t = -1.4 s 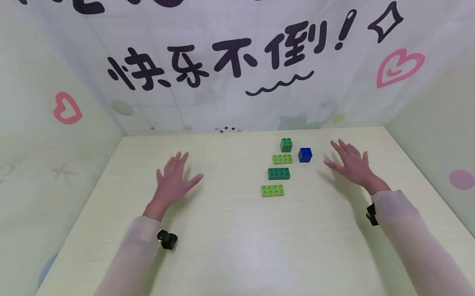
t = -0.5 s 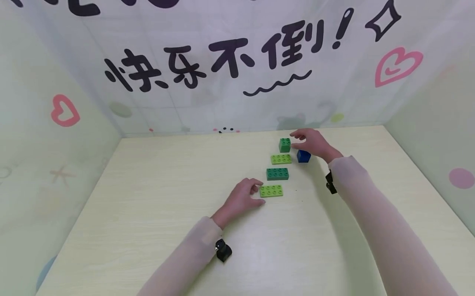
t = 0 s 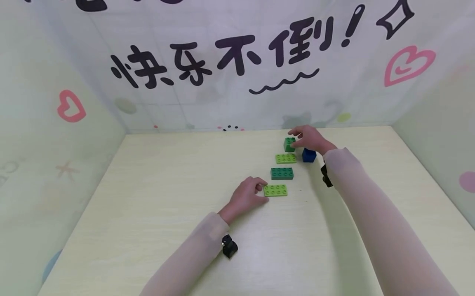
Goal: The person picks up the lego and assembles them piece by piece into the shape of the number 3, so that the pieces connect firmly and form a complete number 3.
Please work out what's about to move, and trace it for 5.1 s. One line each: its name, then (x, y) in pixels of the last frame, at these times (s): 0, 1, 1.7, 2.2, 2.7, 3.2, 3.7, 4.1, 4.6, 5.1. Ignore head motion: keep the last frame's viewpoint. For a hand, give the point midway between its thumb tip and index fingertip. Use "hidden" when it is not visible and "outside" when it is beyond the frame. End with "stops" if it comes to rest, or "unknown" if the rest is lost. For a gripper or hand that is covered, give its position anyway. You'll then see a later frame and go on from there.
small green square brick: (289, 145) (289, 142) (292, 147) (291, 160) (289, 172) (286, 181) (283, 185) stops
right hand: (283, 140) (283, 138) (286, 143) (284, 157) (283, 170) (280, 178) (278, 182) stops

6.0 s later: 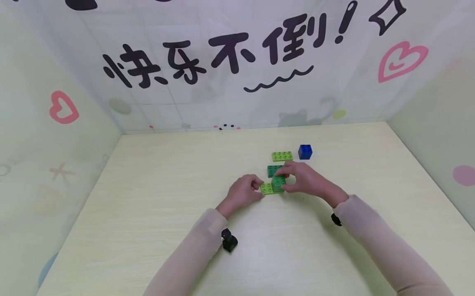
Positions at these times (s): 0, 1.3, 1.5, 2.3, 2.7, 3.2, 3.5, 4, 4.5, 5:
right hand: (272, 182) (274, 179) (278, 173) (276, 167) (275, 169) (275, 170) (275, 170) (279, 167) stops

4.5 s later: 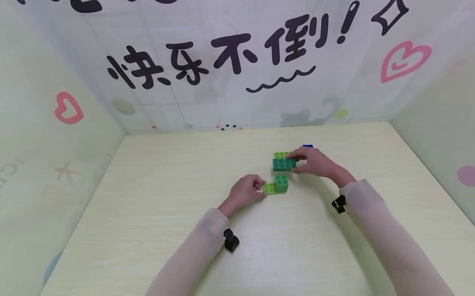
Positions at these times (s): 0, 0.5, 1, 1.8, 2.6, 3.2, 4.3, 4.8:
long dark green brick: (284, 164) (283, 167) (279, 172) (275, 177) stops
right hand: (282, 165) (281, 167) (277, 172) (274, 177) stops

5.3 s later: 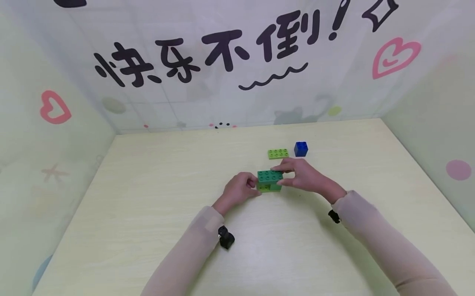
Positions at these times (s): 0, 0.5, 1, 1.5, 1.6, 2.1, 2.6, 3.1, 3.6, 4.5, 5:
right hand: (267, 177) (268, 177) (272, 169) (284, 156) (286, 154) (294, 146) (298, 141) (297, 141) (295, 145) stops

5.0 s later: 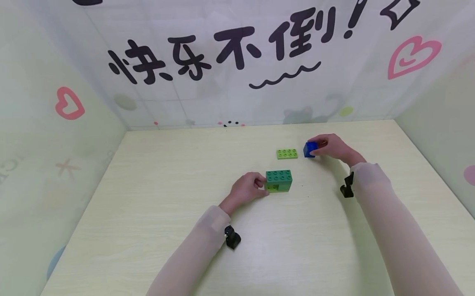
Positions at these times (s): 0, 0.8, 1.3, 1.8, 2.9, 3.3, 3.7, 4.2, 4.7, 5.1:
blue square brick: (310, 150) (311, 149) (310, 151) (306, 157) (297, 162) (293, 164) (289, 166) (288, 169) stops
right hand: (303, 147) (304, 147) (303, 150) (299, 155) (290, 159) (286, 161) (282, 163) (280, 166) stops

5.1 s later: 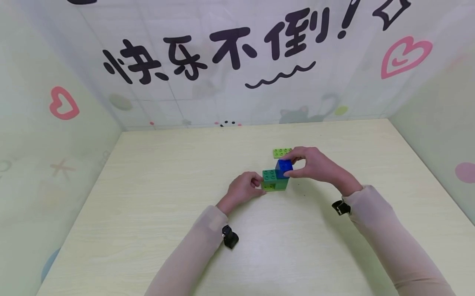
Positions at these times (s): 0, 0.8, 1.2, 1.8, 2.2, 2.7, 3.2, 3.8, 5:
right hand: (275, 168) (275, 168) (274, 169) (275, 165) (278, 155) (280, 149) (283, 148) (284, 148) (282, 152)

